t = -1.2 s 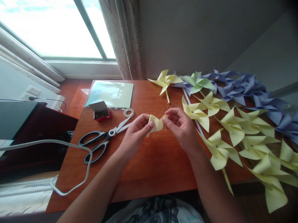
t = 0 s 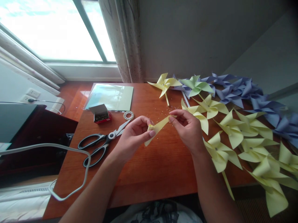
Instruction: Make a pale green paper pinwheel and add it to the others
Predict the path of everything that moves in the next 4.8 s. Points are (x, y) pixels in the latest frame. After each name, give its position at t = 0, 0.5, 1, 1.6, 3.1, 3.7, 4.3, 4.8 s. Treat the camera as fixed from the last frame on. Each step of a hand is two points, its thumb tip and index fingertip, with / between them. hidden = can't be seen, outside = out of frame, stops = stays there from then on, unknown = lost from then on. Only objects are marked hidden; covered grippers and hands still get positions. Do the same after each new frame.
pale yellow paper strip: (157, 128) (162, 130) (163, 135) (162, 121) (165, 128) stops
left hand: (157, 134)/(151, 128) (165, 148)/(158, 139) (162, 137)/(155, 132) (163, 136)/(155, 131) (165, 153)/(158, 148) stops
right hand: (169, 118)/(169, 115) (168, 117)/(169, 115) (168, 119)/(169, 111) (160, 128)/(161, 112) (168, 123)/(169, 108) (168, 120)/(171, 108) stops

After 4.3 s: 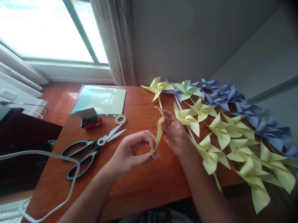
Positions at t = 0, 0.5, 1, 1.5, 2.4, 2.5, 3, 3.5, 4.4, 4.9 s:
left hand: (159, 158)/(152, 153) (159, 160)/(151, 154) (160, 158)/(151, 153) (161, 152)/(150, 146) (158, 149)/(146, 143) (156, 147)/(145, 141) (154, 147)/(146, 139) (158, 154)/(146, 145) (153, 139)/(143, 134) (159, 148)/(151, 143)
right hand: (161, 124)/(164, 112) (162, 124)/(165, 112) (162, 123)/(165, 112) (162, 122)/(165, 112) (163, 120)/(167, 111) (163, 120)/(167, 111) (162, 120)/(166, 111) (163, 120)/(167, 111) stops

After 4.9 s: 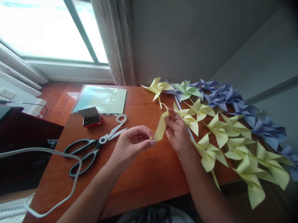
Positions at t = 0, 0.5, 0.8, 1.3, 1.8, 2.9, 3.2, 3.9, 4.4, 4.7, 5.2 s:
pale yellow paper strip: (161, 127) (161, 127) (162, 127) (155, 128) (129, 121) (130, 124) (131, 123) (142, 122) (148, 122) (147, 122) (147, 119)
left hand: (160, 145)/(152, 141) (159, 147)/(154, 144) (158, 144)/(154, 142) (152, 136)/(147, 134) (151, 135)/(145, 131) (154, 136)/(149, 134) (151, 134)/(151, 131) (150, 133)/(151, 129) (152, 132)/(150, 129) (153, 133)/(150, 128) (153, 135)/(156, 128)
right hand: (165, 118)/(169, 110) (165, 118)/(169, 111) (165, 118)/(168, 110) (162, 118)/(165, 110) (150, 132)/(147, 130) (152, 131)/(150, 131) (153, 130)/(150, 129) (152, 129)/(151, 129) stops

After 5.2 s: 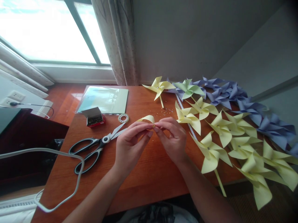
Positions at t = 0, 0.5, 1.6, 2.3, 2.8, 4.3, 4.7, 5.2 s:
pale yellow paper strip: (148, 118) (141, 122) (146, 127) (140, 132) (141, 134) (142, 134) (143, 135) (150, 137)
left hand: (154, 134)/(157, 127) (152, 135)/(156, 127) (153, 135)/(151, 133) (150, 132)/(144, 125) (149, 134)/(145, 130) (152, 133)/(144, 128) (152, 136)/(146, 129) (152, 136)/(150, 132)
right hand: (155, 128)/(153, 127) (158, 125)/(156, 125) (158, 122)/(157, 121) (153, 127)/(151, 128) (155, 129)/(153, 132) (150, 132)/(149, 131) (154, 133)/(152, 131) (157, 132)/(157, 130)

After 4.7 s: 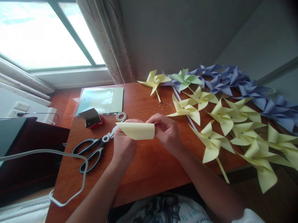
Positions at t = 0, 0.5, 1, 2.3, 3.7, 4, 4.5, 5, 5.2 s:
pale yellow paper strip: (138, 131) (146, 132) (138, 128) (145, 128) (149, 121) (154, 119) (154, 118) (156, 117) (153, 115)
left hand: (148, 131)/(141, 124) (148, 132)/(146, 127) (144, 128)/(137, 125) (142, 123)/(138, 122) (141, 121)/(138, 127) (148, 125)/(145, 129) (149, 124)/(148, 128) (153, 127)/(153, 132) (151, 124)/(154, 132)
right hand: (149, 128)/(147, 126) (152, 127)/(151, 125) (143, 128)/(144, 124) (145, 128)/(148, 124) (144, 124)/(149, 126) (148, 121)/(152, 125) (147, 121)/(151, 124) (149, 121)/(154, 124) (152, 118)/(152, 121)

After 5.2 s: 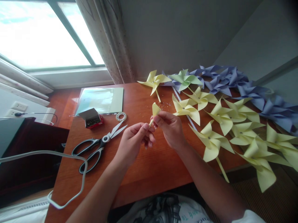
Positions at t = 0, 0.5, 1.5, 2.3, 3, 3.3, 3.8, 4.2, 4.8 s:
pale yellow paper strip: (154, 115) (156, 117) (156, 129) (154, 122) (153, 127) (153, 123) (149, 124) stops
left hand: (151, 124)/(154, 132) (157, 130)/(155, 132) (157, 131)/(165, 138) (153, 129)/(158, 128) (153, 133)/(157, 131) (152, 129)/(152, 126) (148, 124)/(150, 127) (148, 123)/(150, 131) (153, 126)/(150, 133)
right hand: (153, 118)/(153, 121) (152, 118)/(156, 123) (155, 117)/(151, 123) (152, 125)/(155, 121) (156, 132)/(158, 132) (154, 124)/(157, 125) (150, 124)/(154, 123) (150, 124)/(152, 124) (149, 122)/(150, 123)

